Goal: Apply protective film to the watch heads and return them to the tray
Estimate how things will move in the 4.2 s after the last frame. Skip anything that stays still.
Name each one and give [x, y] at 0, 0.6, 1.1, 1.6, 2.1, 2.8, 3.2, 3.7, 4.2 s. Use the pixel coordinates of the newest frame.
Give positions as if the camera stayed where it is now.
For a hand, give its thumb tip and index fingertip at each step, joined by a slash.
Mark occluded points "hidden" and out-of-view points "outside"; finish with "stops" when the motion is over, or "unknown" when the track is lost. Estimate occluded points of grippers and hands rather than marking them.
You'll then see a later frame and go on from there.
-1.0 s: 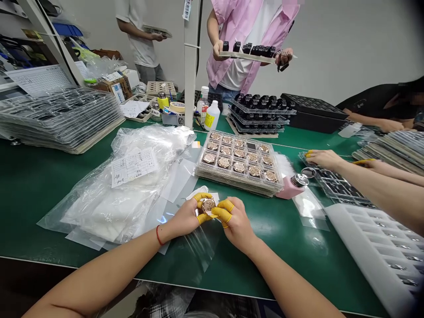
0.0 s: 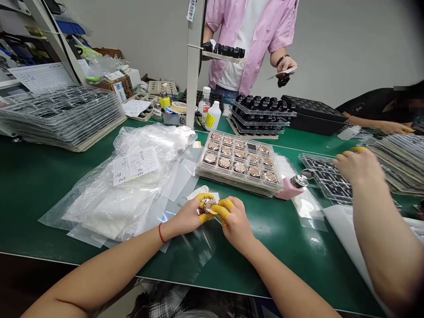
rose gold watch head: [208, 206] [208, 207] [261, 140] [253, 146] stops
rose gold watch head: [264, 150] [264, 150] [266, 149] [268, 149] [205, 206] [206, 207] stops
small white card with yellow edge: [213, 208] [223, 200] [232, 197] [232, 197] [232, 197] [232, 197] [219, 194] [232, 195] [232, 195]
clear protective film sheet: [194, 246] [202, 236] [205, 225] [203, 230] [193, 247] [200, 238] [201, 238] [204, 232] [205, 233]
left hand: [216, 215]/[216, 201] [214, 213]/[213, 196] [213, 208]/[215, 199] [213, 211]/[211, 217] [214, 216]/[215, 196] [216, 219]/[217, 205] [215, 214]/[215, 198] [213, 214]/[215, 194] [215, 216]/[217, 198]
right hand: [222, 212]/[209, 209] [219, 202]/[216, 194] [265, 137]/[262, 135] [268, 146]/[270, 146] [207, 204]/[206, 192] [211, 207]/[206, 207] [217, 198]/[215, 198] [216, 208]/[218, 211] [215, 205]/[213, 207]

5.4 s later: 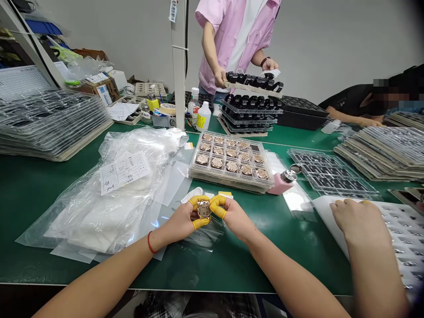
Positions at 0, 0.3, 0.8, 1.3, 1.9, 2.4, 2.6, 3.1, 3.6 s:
rose gold watch head: [203, 209] [203, 207] [201, 205] [205, 210] [200, 206] [198, 201] [202, 205] [264, 136] [260, 145]
small white card with yellow edge: [225, 195] [225, 198] [214, 197] [211, 200] [208, 206] [221, 191] [224, 192] [228, 194] [228, 194]
clear protective film sheet: [201, 237] [201, 238] [198, 238] [199, 246] [194, 244] [193, 247] [198, 241] [199, 230] [195, 229]
left hand: [211, 221]/[211, 202] [210, 218]/[208, 199] [209, 216]/[208, 196] [213, 222]/[214, 203] [211, 216]/[211, 203] [208, 211]/[202, 193] [210, 215]/[205, 195] [208, 207]/[200, 191] [202, 199]/[200, 190]
right hand: [208, 209]/[209, 211] [219, 201]/[218, 197] [218, 200]/[214, 198] [217, 202]/[210, 203] [214, 211]/[206, 212] [223, 191]/[219, 184] [219, 194]/[216, 191] [267, 136]/[265, 133] [261, 158]/[257, 152]

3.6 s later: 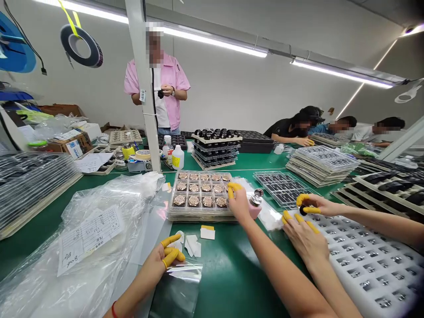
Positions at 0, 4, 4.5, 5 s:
clear protective film sheet: [178, 287] hidden hidden [192, 219]
right hand: [229, 190]/[226, 185] [233, 215]/[231, 207] [237, 214]/[234, 206] [252, 215]/[248, 203]

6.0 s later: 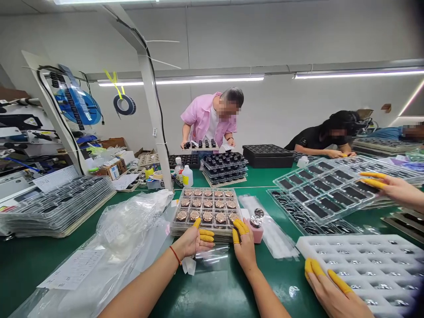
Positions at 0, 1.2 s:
clear protective film sheet: [211, 258] [74, 210]
left hand: [201, 222]/[212, 235] [41, 233]/[41, 221]

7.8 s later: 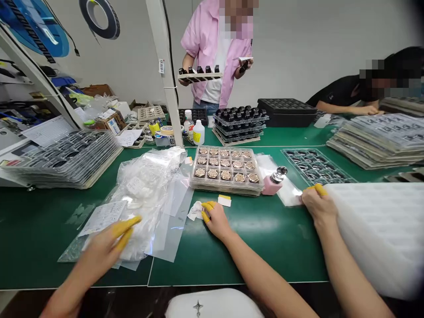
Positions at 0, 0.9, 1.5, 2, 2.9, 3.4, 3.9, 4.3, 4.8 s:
clear protective film sheet: [79, 217] [79, 217] [51, 205] [27, 195] [83, 210] stops
clear protective film sheet: hidden hidden hidden hidden hidden hidden [132, 189] [157, 218] [204, 249]
labeled plastic bag of film sheets: [132, 201] [138, 200] [140, 202] [136, 202] [137, 204] [114, 197] [139, 198] stops
left hand: [148, 223]/[157, 209] [183, 202]/[174, 192] [128, 237]/[118, 218] outside [122, 206]/[124, 208] [29, 148]/[41, 144] [127, 201]/[130, 200] [140, 231]/[152, 222] [176, 251]/[176, 229]
right hand: [204, 213]/[201, 207] [218, 221]/[216, 215] [218, 220]/[217, 215] [219, 219]/[217, 215] [216, 218]/[215, 214] [216, 218]/[215, 214] [216, 219]/[214, 214] [209, 220]/[205, 215] [215, 222]/[218, 208]

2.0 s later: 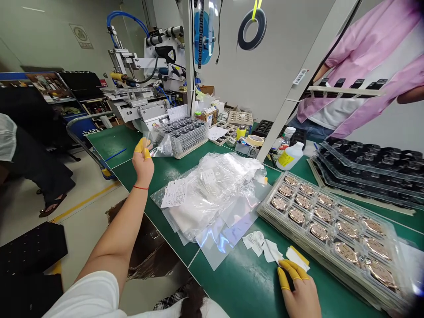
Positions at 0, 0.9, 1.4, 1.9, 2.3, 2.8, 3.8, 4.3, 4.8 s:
rose gold watch head: [347, 253] [347, 253] [347, 253] [347, 253] [347, 253] [347, 253] [350, 253] [325, 254] [265, 264]
clear protective film sheet: [159, 146] [173, 171] stops
clear protective film sheet: hidden hidden hidden [212, 177] [228, 220] [256, 293] [286, 303] [281, 316] [276, 313]
labeled plastic bag of film sheets: [209, 190] [208, 192] [205, 178] [211, 187] stops
left hand: [150, 149]/[147, 140] [201, 187]/[200, 189] [190, 122]/[192, 121] [206, 185]/[206, 185] [213, 222]/[226, 222] [229, 266]/[236, 244] [284, 270]/[284, 256] [284, 273]/[284, 263] [277, 282]/[285, 257]
right hand: [282, 273]/[278, 265] [280, 270]/[278, 262] [280, 270]/[278, 262] [279, 271]/[277, 261] [279, 269]/[270, 256] [290, 281]/[295, 264] [354, 255]/[351, 254] [320, 253]/[321, 249] [278, 268]/[273, 264]

